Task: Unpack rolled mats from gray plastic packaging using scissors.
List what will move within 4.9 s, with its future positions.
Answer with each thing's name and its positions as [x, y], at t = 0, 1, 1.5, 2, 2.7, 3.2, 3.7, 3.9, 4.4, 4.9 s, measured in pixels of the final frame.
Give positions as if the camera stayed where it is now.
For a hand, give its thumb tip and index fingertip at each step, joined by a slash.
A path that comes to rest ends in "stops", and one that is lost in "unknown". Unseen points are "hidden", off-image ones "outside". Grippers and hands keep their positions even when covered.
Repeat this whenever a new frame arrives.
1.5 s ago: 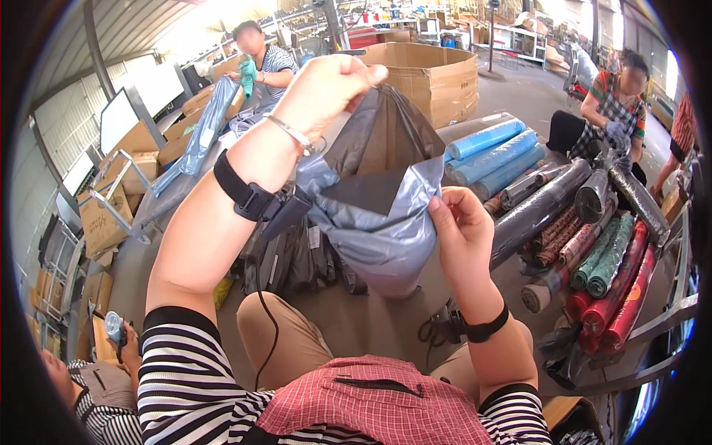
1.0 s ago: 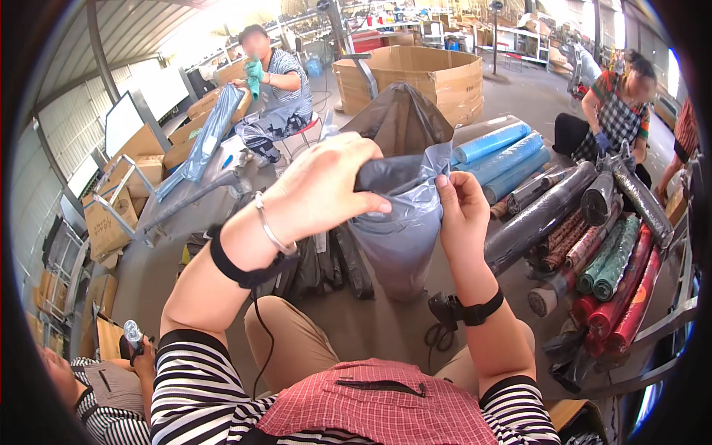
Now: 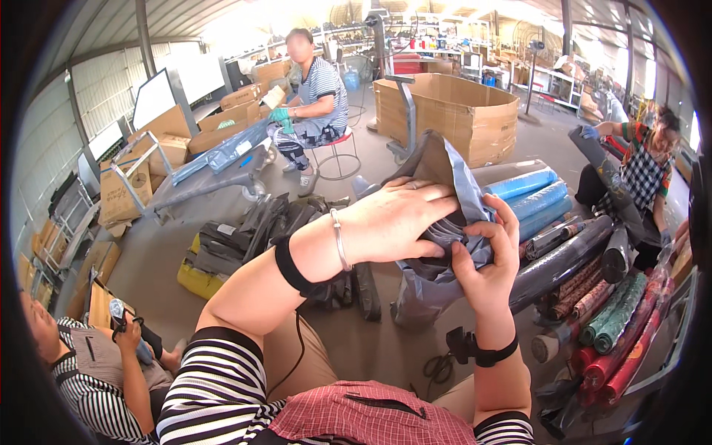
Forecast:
rolled gray mat in clear film: [442, 236] [436, 230] [437, 236] [420, 241] [405, 238] [424, 233] [429, 223] [451, 215] [474, 218] [447, 221]
opened gray plastic bag: [434, 267] [429, 281] [454, 298] [429, 298] [422, 301] [422, 303] [422, 292] [426, 290] [420, 289] [415, 295]
left hand: [435, 247]/[461, 203] [428, 247]/[423, 179] [405, 200]/[420, 168] [372, 180]/[406, 203] [396, 298]/[407, 265] [413, 307]/[424, 281] [416, 267]/[417, 240] [423, 264]/[427, 240] [414, 237]/[416, 225] [424, 286]/[424, 229]
right hand: [461, 247]/[471, 233] [467, 252]/[478, 221] [458, 265]/[469, 220] [430, 275]/[461, 225] [426, 304]/[444, 256] [427, 294]/[451, 238] [423, 280]/[448, 236] [430, 278]/[443, 255] [453, 258]/[461, 243] [432, 272]/[439, 256]

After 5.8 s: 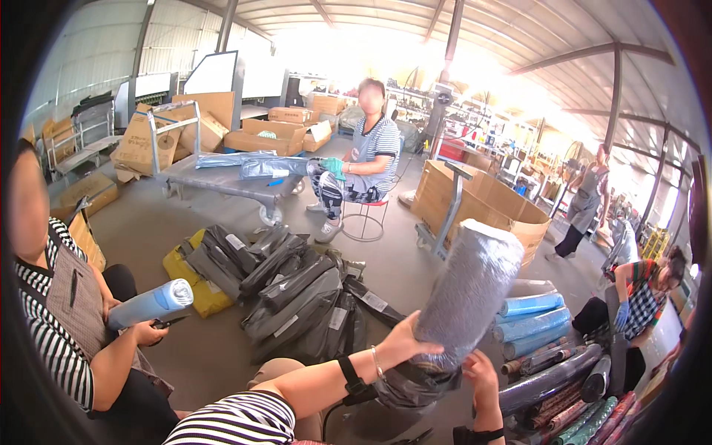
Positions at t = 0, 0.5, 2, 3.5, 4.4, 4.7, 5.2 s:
rolled gray mat in clear film: [465, 298] [348, 235] [483, 328] [571, 419] stops
opened gray plastic bag: [417, 384] [400, 360] [511, 434] stops
light blue rolled mat: [150, 304] [150, 304] [150, 304] [150, 304] [268, 370] [356, 343] [429, 361]
left hand: [442, 350]/[437, 314] [365, 288]/[361, 260] [453, 322]/[447, 270] [353, 421]/[361, 400] [353, 411]/[365, 394] [344, 338]/[368, 340] [391, 358]/[398, 362]
right hand: [476, 365]/[476, 352] [409, 404]/[416, 391] [386, 377]/[447, 332] [515, 377]/[519, 363] [336, 380]/[338, 361] [382, 399]/[404, 378] [408, 401]/[416, 378]

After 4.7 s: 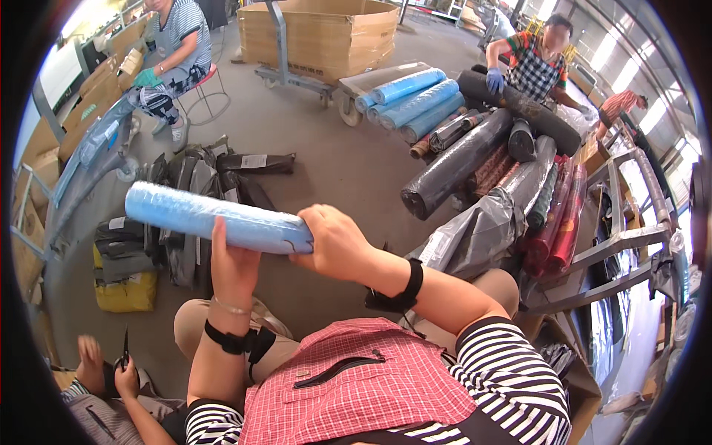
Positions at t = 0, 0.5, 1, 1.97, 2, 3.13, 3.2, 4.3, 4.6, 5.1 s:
opened gray plastic bag: [467, 239] [467, 239] [467, 239] [443, 276] [444, 276] [279, 215] [283, 223] [308, 187] [337, 177] [593, 276]
light blue rolled mat: [219, 219] [301, 181] [437, 83] [412, 114] [412, 114] hidden hidden hidden hidden hidden
left hand: [217, 221]/[244, 205] [280, 206]/[294, 204] [290, 214]/[289, 206] [333, 245]/[334, 235] [333, 246]/[334, 236] [316, 221]/[316, 205] [321, 223]/[318, 199] [302, 214]/[310, 196] [289, 215]/[304, 202] [333, 196]/[338, 204]
right hand: [297, 254]/[300, 219] [322, 240]/[320, 209] [428, 101]/[428, 106] [464, 268]/[460, 262] [466, 269]/[463, 264] [324, 229]/[334, 191] [328, 218]/[334, 191] [341, 221]/[342, 191] [358, 212]/[362, 182] [578, 314]/[589, 300]

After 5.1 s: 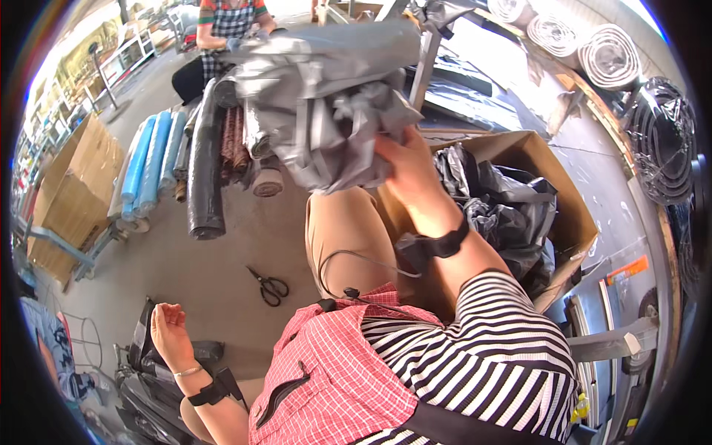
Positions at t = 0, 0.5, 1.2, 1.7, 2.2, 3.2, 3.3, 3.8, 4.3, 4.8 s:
opened gray plastic bag: [328, 106] [543, 138] [525, 156] hidden hidden hidden hidden hidden hidden hidden
left hand: [157, 308]/[165, 307] [166, 310]/[171, 308] [164, 318]/[167, 312] [154, 327]/[162, 321] [171, 339]/[172, 329] [186, 351]/[187, 340] [183, 349]/[182, 339] [147, 353]/[148, 344] [164, 325]/[166, 319] [177, 304]/[181, 310]
right hand: [371, 140]/[371, 117] [533, 145]/[536, 164] [507, 152]/[501, 153] [271, 49]/[260, 46] [50, 120]/[47, 121] [196, 278]/[190, 283] [200, 283]/[196, 290] [186, 279]/[183, 278] [218, 269]/[214, 259] [194, 264]/[189, 262]

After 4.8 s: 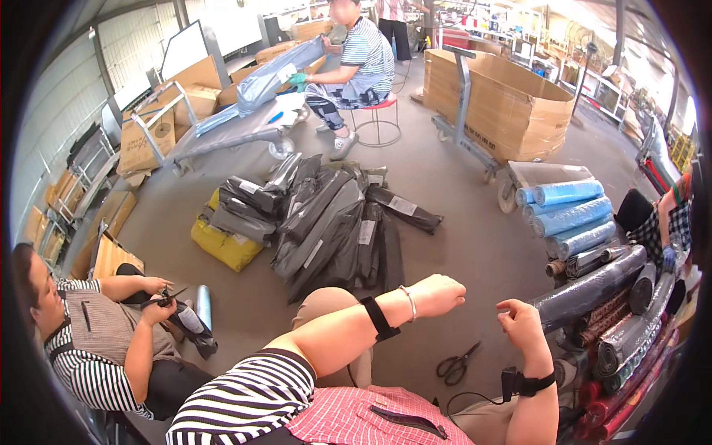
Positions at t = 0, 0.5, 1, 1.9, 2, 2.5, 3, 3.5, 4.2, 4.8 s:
light blue rolled mat: [204, 306] [204, 306] [204, 306] [204, 306] [204, 306] [204, 306] [243, 266] [459, 199] [575, 219] hidden
long gray package with white label: [278, 71] [278, 71] [278, 71] [278, 71] [278, 71] [278, 71] [278, 71] [278, 71] [278, 71] [414, 221]
left hand: [460, 299]/[452, 300] [449, 274]/[452, 268] [445, 283]/[445, 276] [333, 252]/[336, 252] [347, 266]/[351, 267] [337, 259]/[342, 261] [364, 242]/[368, 243] [331, 264]/[336, 265] [356, 269]/[360, 271] [366, 281]/[371, 284]
right hand: [500, 319]/[501, 309] [494, 323]/[497, 312] [489, 337]/[493, 324] [454, 314]/[458, 305] [448, 313]/[454, 303] [366, 270]/[361, 254] [301, 295]/[301, 285] [481, 235]/[478, 231] [477, 255]/[487, 248] [445, 289]/[458, 261]

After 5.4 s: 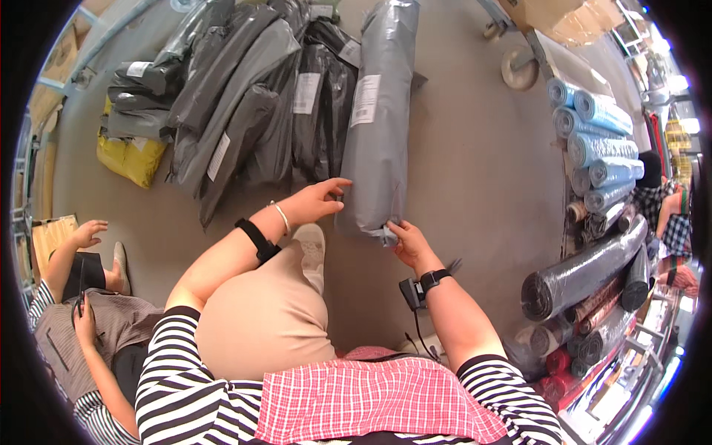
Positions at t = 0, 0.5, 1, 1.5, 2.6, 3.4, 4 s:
long gray package with white label: [380, 117] [385, 133] [383, 143] [385, 145] [384, 146] [385, 125] [388, 125]
black scissors: [431, 284] [432, 281] [431, 283] [441, 277] [389, 239] [382, 239] [379, 249]
left hand: [340, 206]/[348, 189] [348, 217]/[350, 201] [347, 203]/[344, 192] [361, 192]/[353, 194] [362, 196]/[354, 206] stops
right hand: [390, 225]/[386, 223] [414, 288]/[429, 290] [430, 284]/[428, 298] [426, 279]/[427, 282] [392, 232]/[388, 257] [384, 240]/[378, 252] [383, 253]/[374, 262]

